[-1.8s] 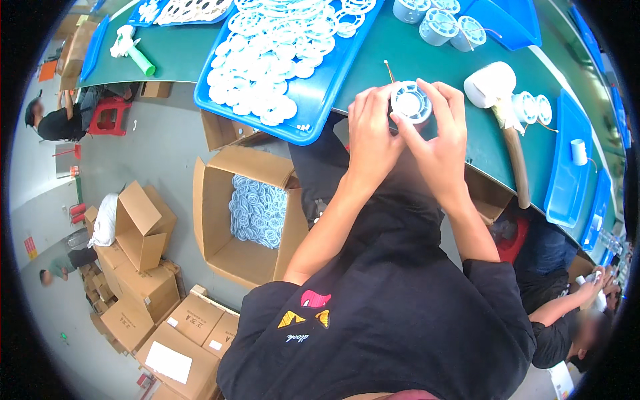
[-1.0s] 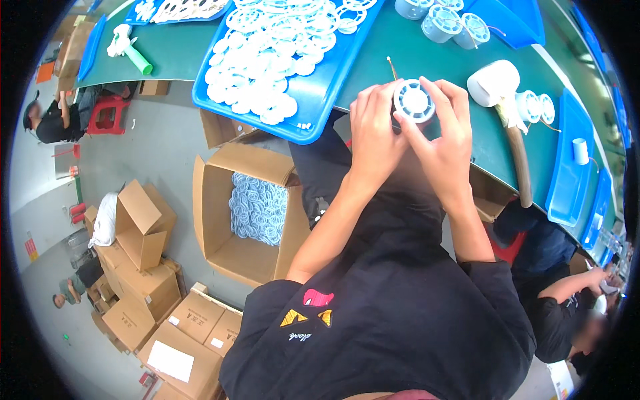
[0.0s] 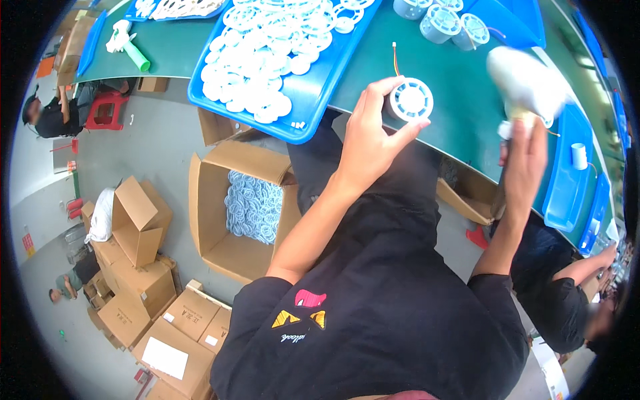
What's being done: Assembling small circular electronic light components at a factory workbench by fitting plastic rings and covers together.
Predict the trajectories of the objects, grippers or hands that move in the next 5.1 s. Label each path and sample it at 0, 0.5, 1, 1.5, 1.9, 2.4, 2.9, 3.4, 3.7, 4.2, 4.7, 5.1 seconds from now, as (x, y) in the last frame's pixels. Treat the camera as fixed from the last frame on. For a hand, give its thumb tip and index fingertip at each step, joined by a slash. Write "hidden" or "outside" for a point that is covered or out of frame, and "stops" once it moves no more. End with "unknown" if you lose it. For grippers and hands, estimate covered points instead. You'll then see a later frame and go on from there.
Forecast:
mallet with white wrapped head and wooden handle: (523, 105) (479, 122) (476, 125) (499, 128) (478, 108) (474, 100) (476, 93) (500, 99) (519, 141) (435, 126) (477, 102) (518, 119)
pale blue cylindrical housing with wire: (409, 101) (410, 102) (415, 98) (420, 100) (419, 101) (424, 102) (432, 95) (432, 95) (453, 84) (455, 68) (504, 97) (536, 116)
left hand: (423, 125)/(397, 80) (417, 128)/(404, 78) (421, 122)/(407, 72) (429, 121)/(405, 67) (428, 121)/(402, 68) (427, 120)/(403, 65) (428, 136)/(414, 103) (421, 111)/(408, 77) (460, 91)/(437, 63) (391, 32)/(398, 40) (427, 57)/(413, 19) (447, 44)/(424, 4)
right hand: (517, 119)/(515, 110) (482, 135)/(471, 138) (493, 138)/(481, 136) (481, 135)/(474, 131) (484, 114)/(470, 118) (479, 108)/(468, 114) (467, 118)/(471, 105) (486, 122)/(487, 109) (510, 154)/(502, 143) (433, 152)/(451, 128) (469, 124)/(485, 107) (508, 131)/(523, 126)

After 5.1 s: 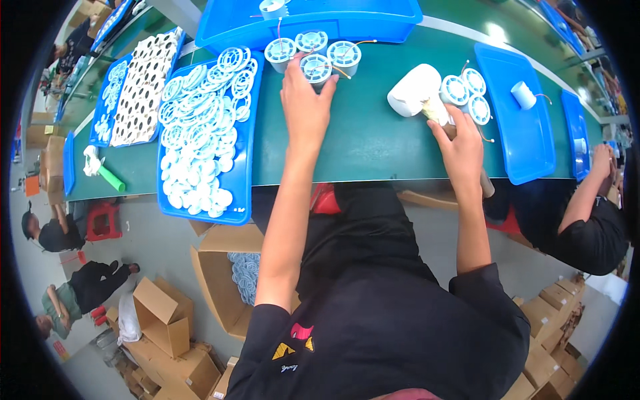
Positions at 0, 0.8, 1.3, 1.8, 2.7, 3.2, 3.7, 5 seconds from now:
pale blue cylindrical housing with wire: (454, 90) (458, 86) (486, 76) (521, 116) (448, 149) stops
pale blue cylindrical housing with wire: (478, 110) (483, 109) (486, 108) (496, 121) (517, 150) stops
pale blue cylindrical housing with wire: (473, 83) (477, 79) (530, 101) (528, 111) (522, 134) stops
pale blue cylindrical housing with wire: (315, 71) (317, 126) (320, 123) (322, 123) (315, 130) (348, 141) (314, 123) (309, 126)
left hand: (337, 79)/(302, 54) (334, 141)/(310, 111) (333, 135)/(310, 106) (339, 138)/(313, 101) (331, 142)/(318, 106) (351, 160)/(338, 123) (327, 137)/(300, 107) (323, 143)/(297, 109)
right hand: (432, 123)/(446, 108) (448, 99)/(463, 72) (476, 75)/(498, 63) (518, 114)/(549, 107) (322, 169)/(327, 168) (352, 110)/(363, 112) (253, 162)/(233, 158) (263, 84)/(259, 71)

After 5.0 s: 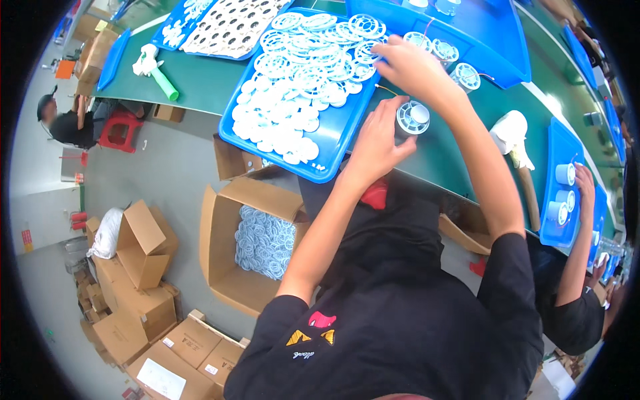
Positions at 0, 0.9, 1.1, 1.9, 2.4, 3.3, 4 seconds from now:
pale blue cylindrical housing with wire: (412, 119) (411, 126) (418, 132) (419, 132) (417, 134) (421, 132) (424, 131)
pale blue slotted plastic ring: hidden (451, 124) (421, 130) (421, 131) (418, 132) (423, 130) (426, 129)
small white plastic disc: (419, 114) (417, 125) (418, 128) (418, 129) (416, 132) (420, 130) (423, 129)
left hand: (413, 139)/(404, 99) (414, 143)/(402, 108) (414, 149)/(407, 113) (416, 152)/(409, 115) (414, 153)/(407, 111) (415, 154)/(408, 110) (434, 148)/(412, 110)
right hand: (378, 63)/(377, 49) (442, 136)/(455, 117) (415, 147)/(425, 112) (414, 146)/(425, 110) (412, 150)/(423, 113) (416, 147)/(425, 111) (512, 158)/(523, 139)

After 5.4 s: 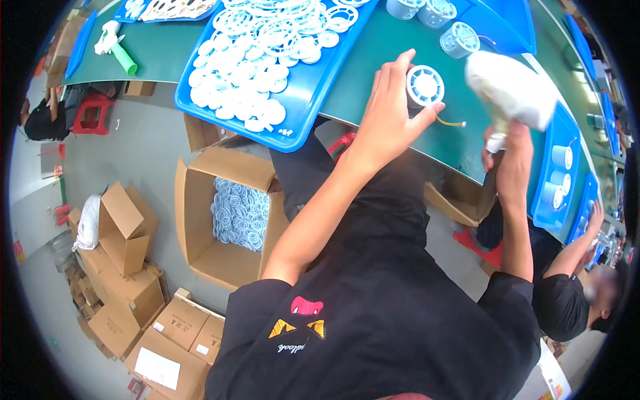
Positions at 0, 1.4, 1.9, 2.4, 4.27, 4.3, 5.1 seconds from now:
mallet with white wrapped head and wooden handle: (506, 112) (472, 109) (504, 123) (515, 121) stops
pale blue cylindrical housing with wire: (424, 88) (527, 120) stops
pale blue cylindrical housing with wire: (404, 6) (404, 6) (411, 5) (406, 80) (411, 97) stops
pale blue slotted plastic ring: (425, 85) (529, 119) (529, 119) (529, 119) hidden hidden hidden
left hand: (439, 109)/(409, 51) (410, 75)/(399, 47) (421, 21)/outside (416, 104)/(395, 40) (422, 121)/(402, 76) stops
right hand: (515, 117)/(491, 123) (451, 120)/(464, 106) (484, 128)/(501, 129) (414, 84)/(417, 70) (328, 29)/(337, 12) (330, 28)/(340, 13) (393, 26)/(368, 7)

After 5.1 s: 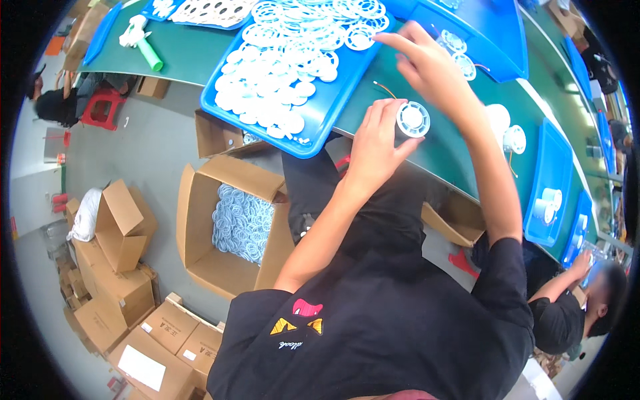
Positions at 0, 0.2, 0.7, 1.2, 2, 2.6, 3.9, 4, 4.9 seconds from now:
mallet with white wrapped head and wooden handle: (497, 125) (497, 125) (497, 125) (497, 125) (497, 125) (490, 142) (481, 114) (481, 104) (479, 136)
pale blue cylindrical housing with wire: (412, 120) (409, 121) (408, 121) (408, 123) (409, 123) (412, 122) (419, 123) (420, 123) (508, 135)
pale blue slotted plastic ring: (360, 37) (359, 37) (407, 81) (427, 74) (410, 121) (414, 120) (422, 122) (423, 122) (511, 135)
left hand: (418, 140)/(403, 104) (416, 141)/(401, 105) (416, 140)/(401, 105) (415, 142)/(400, 107) (407, 141)/(398, 106) (423, 144)/(406, 103) (424, 147)/(397, 88) (425, 143)/(397, 85) (452, 94)/(431, 54)
right hand: (398, 57)/(379, 39) (383, 47)/(365, 39) (417, 88)/(400, 68) (421, 88)/(428, 59) (404, 138)/(412, 100) (485, 155)/(501, 145) (490, 129)/(480, 126) (489, 122)/(481, 120) (466, 155)/(485, 136)

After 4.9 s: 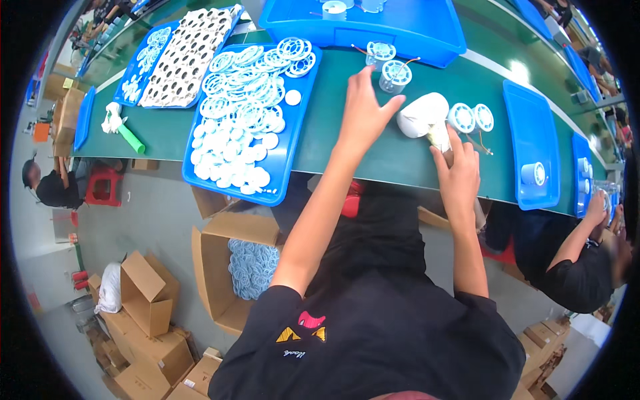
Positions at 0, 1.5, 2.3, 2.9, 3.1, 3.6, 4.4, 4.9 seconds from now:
mallet with white wrapped head and wooden handle: (434, 132) (415, 130) (415, 130) (415, 130) (415, 130) (415, 130) (441, 133) (425, 122)
pale blue cylindrical housing with wire: (394, 77) (375, 156) (351, 145) (344, 142) (345, 147) (345, 145) (350, 143) (351, 143)
pale blue slotted plastic ring: hidden hidden (272, 117) (352, 139) (352, 145) (354, 140) (357, 138) (359, 139)
left hand: (400, 100)/(369, 68) (387, 172)/(368, 135) (367, 157)/(344, 127) (366, 159)/(345, 127) (365, 161)/(345, 127) (361, 161)/(343, 127) (374, 150)/(340, 126) (377, 155)/(341, 126)
right hand: (433, 152)/(446, 128) (296, 102)/(296, 90) (264, 118)/(258, 105) (365, 156)/(348, 122) (363, 163)/(348, 130) (363, 160)/(347, 127) (444, 148)/(459, 125) (446, 132)/(431, 131)

